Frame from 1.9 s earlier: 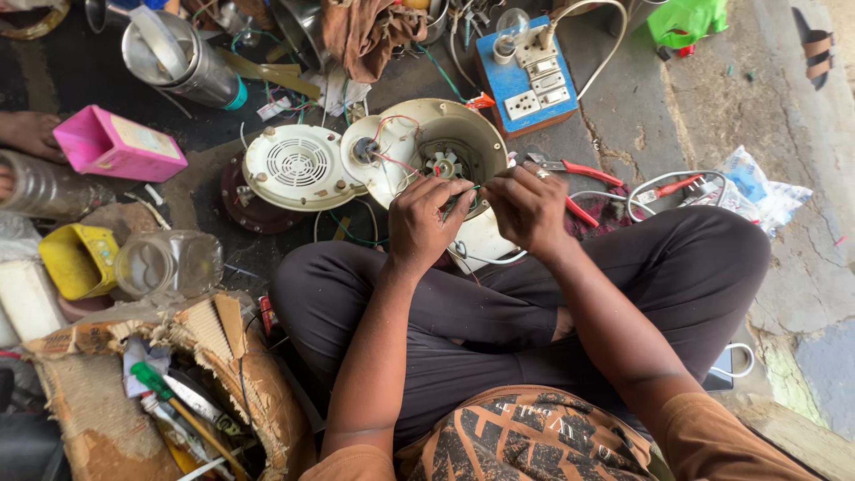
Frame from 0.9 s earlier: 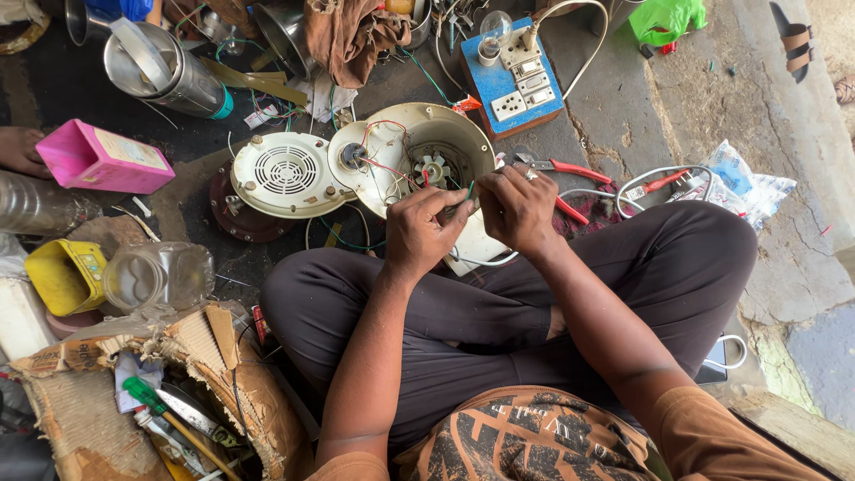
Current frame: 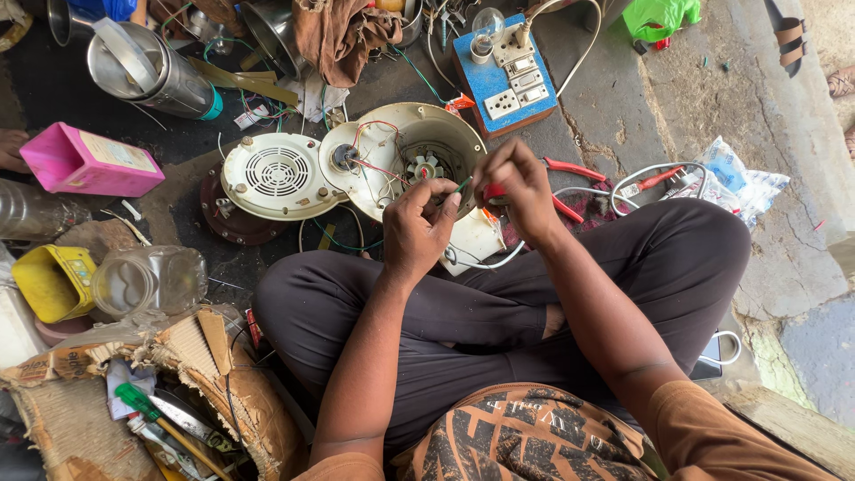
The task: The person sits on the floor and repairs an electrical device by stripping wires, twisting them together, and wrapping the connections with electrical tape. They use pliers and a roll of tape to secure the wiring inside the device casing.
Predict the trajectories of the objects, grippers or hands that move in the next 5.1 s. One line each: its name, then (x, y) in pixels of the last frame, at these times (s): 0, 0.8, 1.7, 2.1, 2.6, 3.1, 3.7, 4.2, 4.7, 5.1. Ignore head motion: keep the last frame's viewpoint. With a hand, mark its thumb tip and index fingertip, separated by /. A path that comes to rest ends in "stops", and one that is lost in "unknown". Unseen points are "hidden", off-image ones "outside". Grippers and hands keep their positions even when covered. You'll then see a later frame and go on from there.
red electrical tape roll: (494, 192) (485, 198) (478, 192) (472, 197) (463, 174) (457, 174) (450, 187) (453, 196) (452, 208) (452, 197)
left hand: (455, 197)/(450, 191) (473, 206)/(463, 202) (469, 198)/(458, 195) (459, 195)/(452, 195) (477, 207)/(450, 159) (456, 230)/(453, 157) (464, 207)/(451, 165) (464, 213)/(450, 173) (465, 221)/(457, 185) (458, 213)/(447, 173)
right hand: (500, 167)/(495, 176) (491, 196)/(495, 195) (503, 186)/(487, 192) (488, 209)/(487, 199) (486, 169)/(480, 180) (464, 199)/(475, 183) (472, 197)/(469, 177) (480, 202)/(478, 189) (483, 210)/(479, 202) (475, 195)/(468, 193)

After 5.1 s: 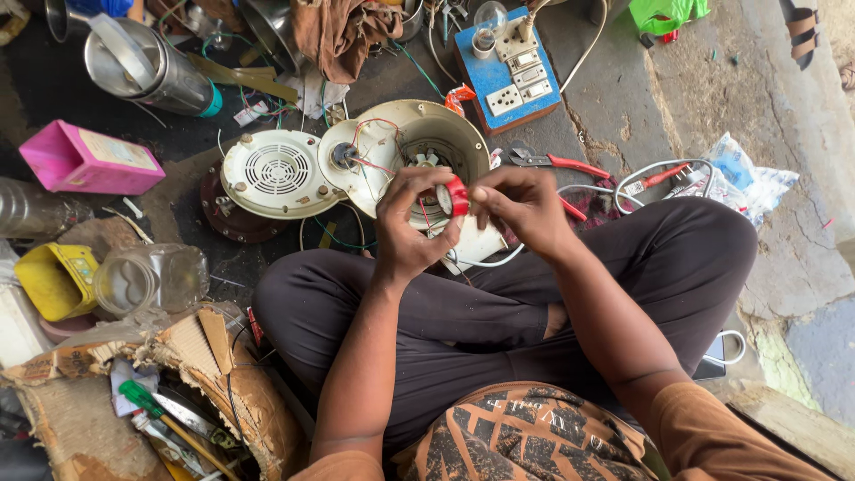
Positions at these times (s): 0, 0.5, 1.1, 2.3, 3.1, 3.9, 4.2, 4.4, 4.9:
red electrical tape roll: (452, 198) (496, 146) (462, 173) (464, 165) (474, 190) (465, 179) (465, 175) (462, 185) (465, 166)
green wire pair: hidden (444, 209) (459, 196) (450, 199) (455, 207) (448, 216) hidden hidden hidden
left hand: (458, 214)/(447, 174) (449, 218)/(445, 201) (455, 199)/(445, 194) (465, 205)/(456, 192) (450, 189)/(448, 185) (452, 206)/(443, 212) (454, 195)/(445, 178) (447, 188)/(441, 184) (453, 194)/(453, 185)
right hand: (475, 195)/(468, 193) (491, 172)/(494, 161) (473, 201)/(466, 183) (479, 202)/(492, 137) (484, 215)/(489, 155) (471, 210)/(474, 151) (467, 198)/(476, 163) (459, 205)/(472, 184) (473, 197)/(482, 150)

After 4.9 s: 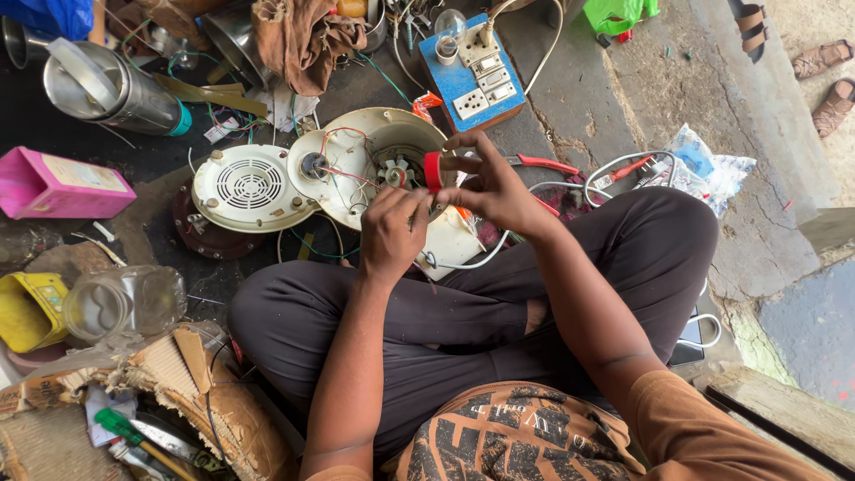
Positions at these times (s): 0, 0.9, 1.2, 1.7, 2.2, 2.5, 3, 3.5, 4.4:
red electrical tape roll: (434, 171) (437, 174) (439, 182) (438, 191) (438, 188) (437, 177) (439, 184) (465, 194) hidden
green wire pair: hidden (411, 197) hidden hidden hidden hidden hidden (410, 168) (431, 188)
left hand: (424, 199)/(424, 190) (425, 189)/(418, 161) (422, 184)/(421, 171) (420, 177)/(421, 170) (420, 178)/(422, 164) (416, 176)/(421, 161) (425, 167)/(423, 160) (417, 163)/(416, 155) (423, 184)/(426, 179)
right hand: (443, 201)/(449, 154) (438, 194)/(447, 164) (434, 193)/(443, 170) (433, 200)/(440, 187) (423, 188)/(428, 166) (422, 181)/(435, 168) (431, 185)/(442, 184) (456, 196)/(450, 178) (439, 177)/(439, 172)

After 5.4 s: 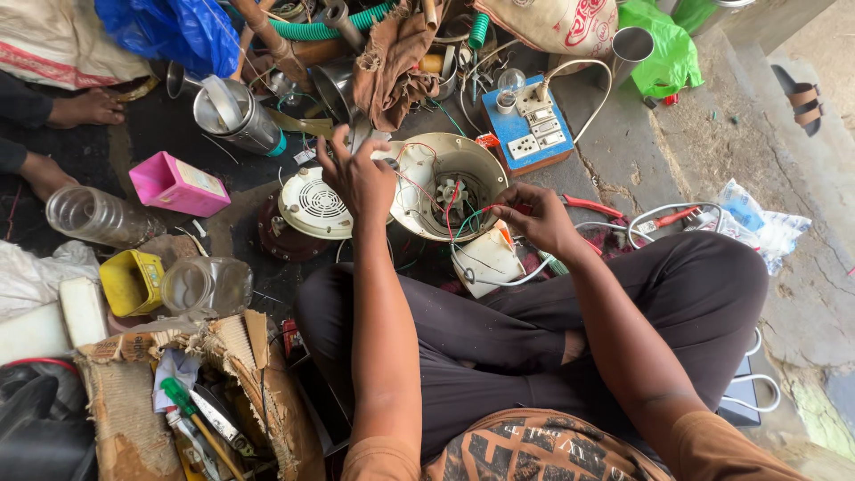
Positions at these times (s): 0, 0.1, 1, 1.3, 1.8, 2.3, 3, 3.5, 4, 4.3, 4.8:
red electrical tape roll: (521, 210) (521, 208) (515, 199) (518, 202) (515, 201) (516, 201) (518, 199) (516, 199) (518, 198) (531, 197) (539, 203)
left hand: (376, 164)/(383, 153) (382, 166)/(388, 156) (377, 169)/(381, 156) (378, 171)/(384, 161) (379, 173)/(385, 164) (343, 138)/(324, 132) (294, 150)/(284, 153) (118, 205)/(99, 198) (297, 224)/(293, 216) (435, 203)/(426, 187) (484, 263)/(478, 253)
right hand: (495, 211)/(497, 209) (495, 212)/(497, 211) (493, 200)/(495, 202) (492, 202)/(494, 202) (492, 202)/(495, 202) (489, 201)/(493, 202) (491, 200)/(495, 201) (491, 200)/(496, 200) (494, 198)/(498, 198) (505, 200)/(509, 197) (518, 205)/(525, 197)

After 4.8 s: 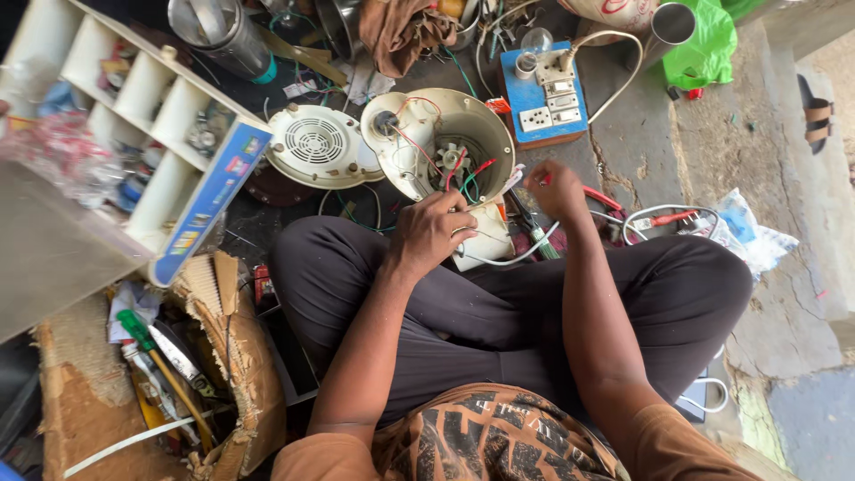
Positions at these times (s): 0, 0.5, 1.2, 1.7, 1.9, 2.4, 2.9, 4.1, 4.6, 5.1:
small metal wire connector: hidden hidden hidden hidden hidden (235, 158) (484, 101) (495, 207) (486, 208) (493, 205)
left hand: (477, 235)/(472, 224) (489, 199)/(480, 195) (509, 205)/(504, 199) (512, 211)/(510, 196) (518, 209)/(515, 197) (494, 211)/(494, 187) (467, 191)/(465, 185) (487, 216)/(487, 206) (476, 210)/(473, 202) (488, 213)/(483, 204)
right hand: (519, 178)/(528, 171) (364, 180)/(333, 152) (241, 189)/(252, 191) (257, 182)/(263, 179) (259, 193)/(263, 192) (239, 157)/(232, 152) (505, 102)/(506, 100) (505, 220)/(501, 202) (497, 215)/(493, 212) (499, 213)/(502, 206)

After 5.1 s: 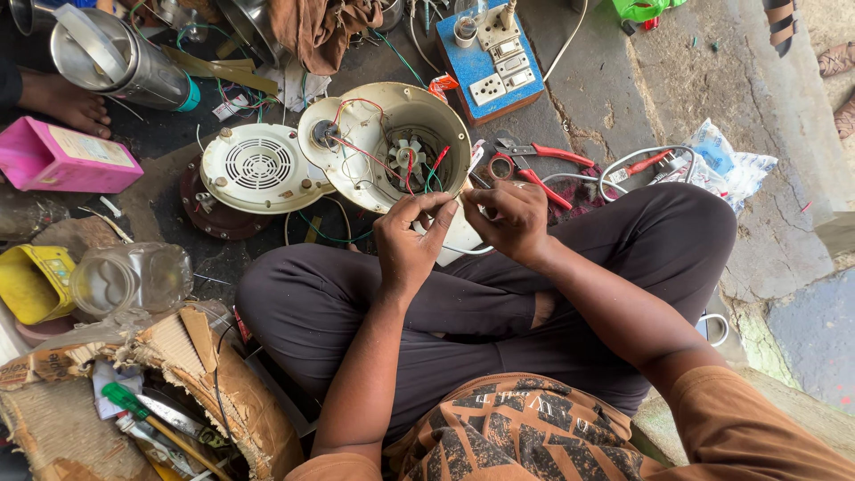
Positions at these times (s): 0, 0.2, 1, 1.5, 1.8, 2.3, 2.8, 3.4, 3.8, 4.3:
left hand: (454, 206)/(447, 197) (443, 199)/(438, 193) (455, 206)/(448, 200) (450, 210)/(455, 199) (452, 213)/(457, 200) (454, 209)/(443, 205) (449, 210)/(442, 206) (448, 218)/(453, 211) (450, 216)/(434, 204) (453, 207)/(443, 221)
right hand: (466, 201)/(468, 194) (469, 199)/(464, 188) (469, 210)/(464, 203) (474, 218)/(459, 207) (468, 212)/(458, 202) (466, 211)/(458, 204) (461, 210)/(467, 218) (464, 205)/(464, 214) (464, 213)/(458, 203) (461, 192)/(476, 220)

